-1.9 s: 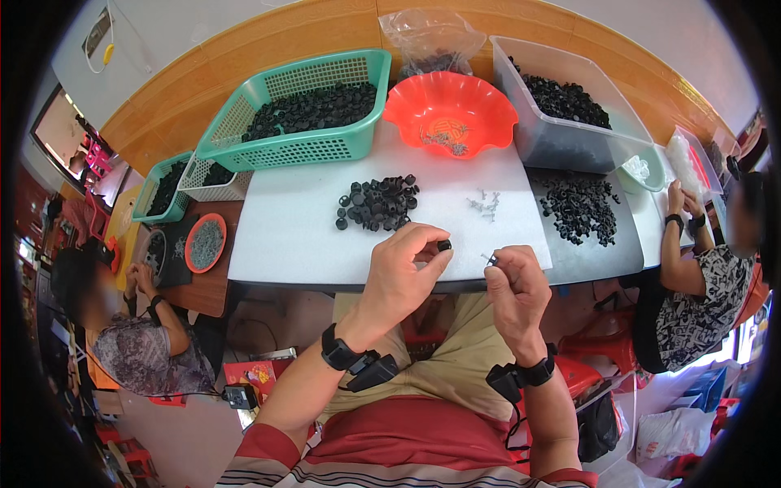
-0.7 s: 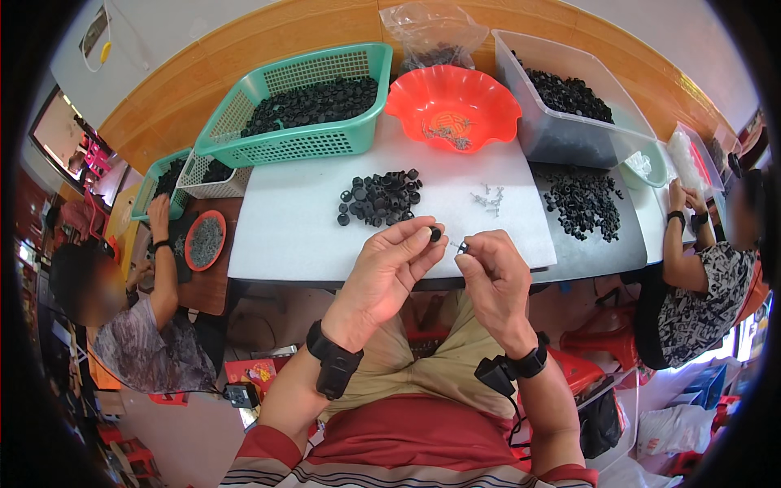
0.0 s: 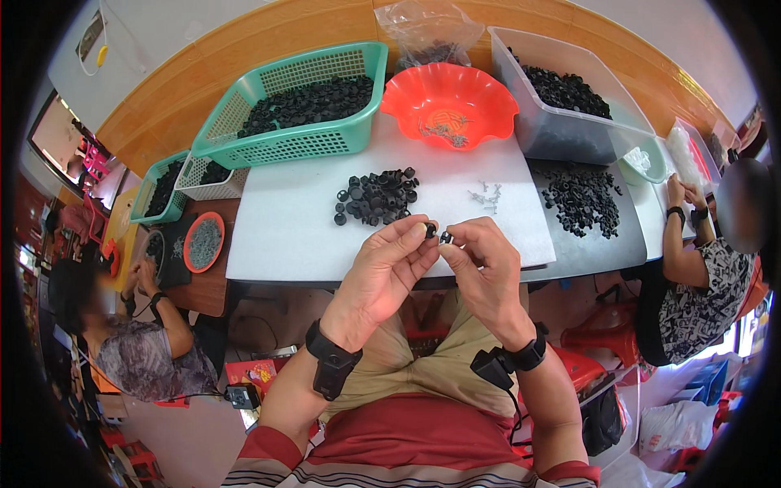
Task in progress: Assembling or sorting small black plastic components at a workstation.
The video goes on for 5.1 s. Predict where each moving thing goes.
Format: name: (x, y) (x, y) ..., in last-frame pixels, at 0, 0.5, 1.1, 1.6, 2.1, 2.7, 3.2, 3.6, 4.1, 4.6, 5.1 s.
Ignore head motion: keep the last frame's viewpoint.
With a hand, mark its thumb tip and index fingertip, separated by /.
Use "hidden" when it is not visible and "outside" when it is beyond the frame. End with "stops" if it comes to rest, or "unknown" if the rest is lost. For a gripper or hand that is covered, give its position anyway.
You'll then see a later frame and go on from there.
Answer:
black plastic cap: (430, 229) (436, 235) (442, 239) (442, 242) (442, 244) (443, 244) (448, 245) (454, 250) (455, 251) (458, 241) (458, 236)
left hand: (414, 229)/(423, 218) (424, 236)/(434, 224) (427, 239)/(437, 233) (430, 245)/(440, 235) (432, 247)/(439, 237) (433, 248)/(441, 235) (436, 249)/(444, 240) (443, 252)/(451, 246) (444, 254)/(451, 248) (443, 248)/(441, 231) (442, 243)/(442, 226)
right hand: (445, 250)/(450, 232) (441, 251)/(445, 233) (445, 253)/(448, 231) (446, 254)/(450, 233) (446, 255)/(451, 237) (445, 256)/(452, 238) (452, 254)/(456, 239) (455, 257)/(463, 247) (452, 264)/(459, 244) (452, 253)/(454, 235) (452, 245)/(458, 230)

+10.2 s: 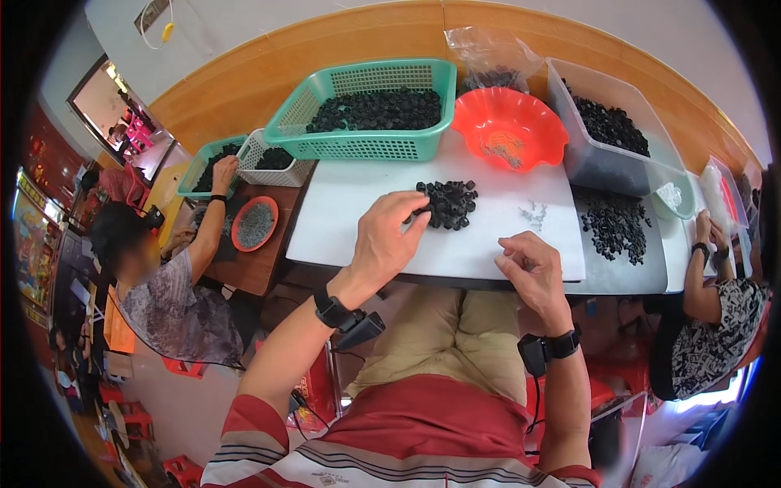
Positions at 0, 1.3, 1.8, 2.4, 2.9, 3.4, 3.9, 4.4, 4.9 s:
black plastic cap: hidden (474, 230) (467, 263) (484, 268) (486, 262) (487, 268) (484, 274) stops
left hand: (425, 216)/(422, 199) (444, 256)/(442, 240) (462, 266)/(469, 253) (480, 275)/(483, 264) (478, 267)/(485, 256) (481, 266)/(486, 258) (475, 268)/(485, 263) (470, 265)/(485, 260) (475, 268)/(491, 263)
right hand: (500, 262)/(501, 245) (479, 243)/(477, 219) (486, 271)/(488, 255) (543, 230)/(547, 221) (539, 238)/(542, 233) (500, 266)/(503, 260) (489, 279)/(485, 265) (496, 277)/(498, 271) (497, 284)/(498, 277)

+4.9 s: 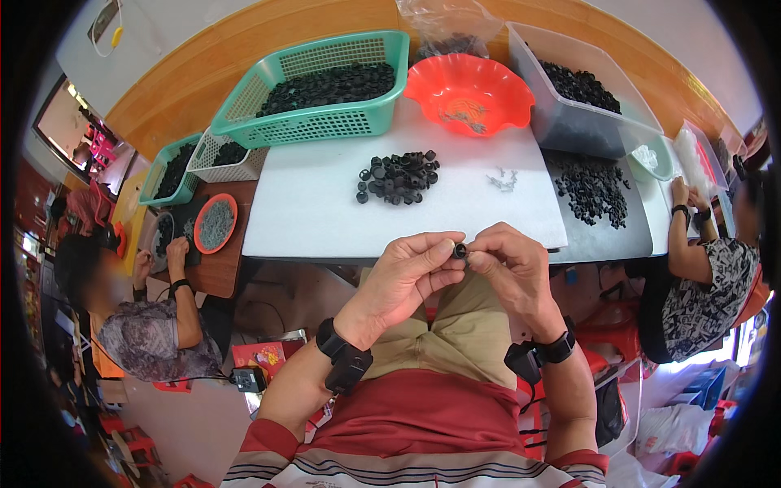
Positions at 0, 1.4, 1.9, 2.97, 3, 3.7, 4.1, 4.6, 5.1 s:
black plastic cap: (459, 251) (479, 258) hidden (453, 222) stops
small black insert: hidden hidden hidden hidden hidden hidden (416, 231) (442, 254) (443, 258)
small gray pin: (469, 251) hidden hidden hidden hidden hidden (470, 249) (451, 255) hidden
left hand: (443, 243)/(461, 236) (466, 255)/(476, 246) (458, 233)/(462, 220) (367, 194)/(358, 178) (366, 192)/(359, 178) (376, 206)/(375, 194) (413, 241)/(406, 216) (438, 265)/(432, 242) (439, 266)/(436, 247)
right hand: (470, 259)/(471, 251) (482, 266)/(484, 258) (498, 260)/(500, 257) (496, 276)/(497, 273) (495, 277)/(496, 273) (492, 273)/(491, 270) (475, 256)/(475, 254) (453, 260)/(457, 255) (457, 267)/(459, 260)

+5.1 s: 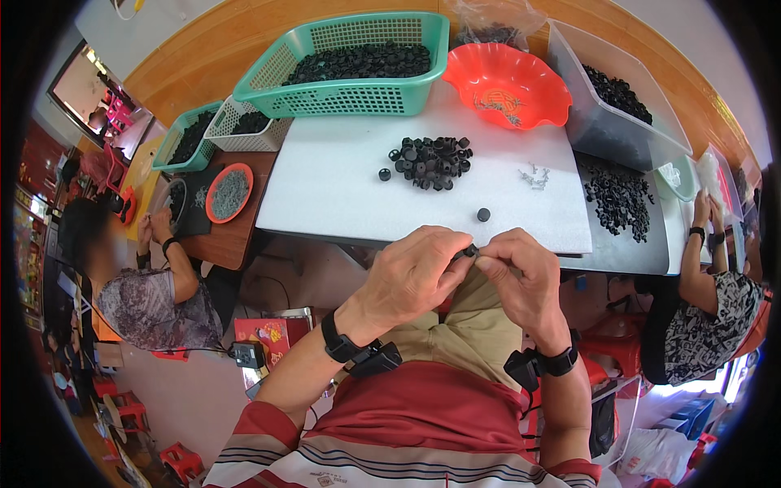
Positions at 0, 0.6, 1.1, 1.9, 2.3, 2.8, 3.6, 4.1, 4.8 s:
small black insert: (470, 251) (475, 255) (473, 249) (477, 250) (488, 254) (527, 248) (528, 244) (510, 237) (487, 227)
small gray pin: hidden hidden hidden hidden hidden (520, 244) (521, 240) (503, 233) hidden
left hand: (464, 258)/(466, 238) (465, 269)/(473, 245) (457, 247)/(463, 229) (462, 253)/(472, 241) (473, 252)/(483, 244) (476, 218)/(483, 207) (478, 227)/(486, 218) (463, 214)/(475, 206) (458, 214)/(472, 209)
right hand: (482, 262)/(485, 255) (482, 262)/(482, 251) (472, 264)/(477, 247) (472, 261)/(483, 242) (479, 261)/(493, 247) (522, 255)/(529, 242) (523, 252)/(529, 239) (505, 244)/(513, 232) (484, 237)/(494, 220)

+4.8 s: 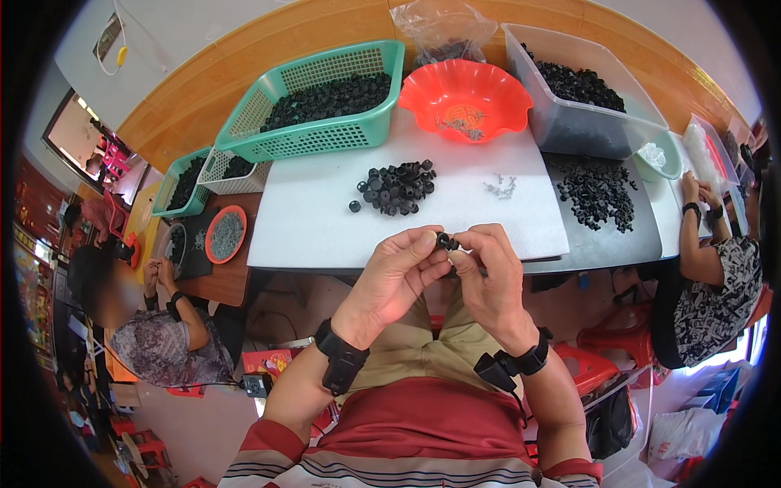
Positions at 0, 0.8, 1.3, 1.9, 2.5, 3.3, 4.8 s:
black plastic cap: (441, 240) (450, 246) (453, 247) (457, 248) (458, 253) (463, 261) hidden
left hand: (423, 235)/(439, 229) (434, 244)/(446, 237) (437, 247)/(449, 239) (444, 251)/(454, 241) (445, 260)/(454, 247) (453, 270)/(461, 256) (436, 277)/(434, 262)
right hand: (452, 254)/(458, 237) (455, 259)/(460, 239) (458, 259)/(464, 239) (466, 258)/(467, 242) (464, 262)/(467, 246) (467, 268)/(471, 259) (440, 291)/(441, 264)

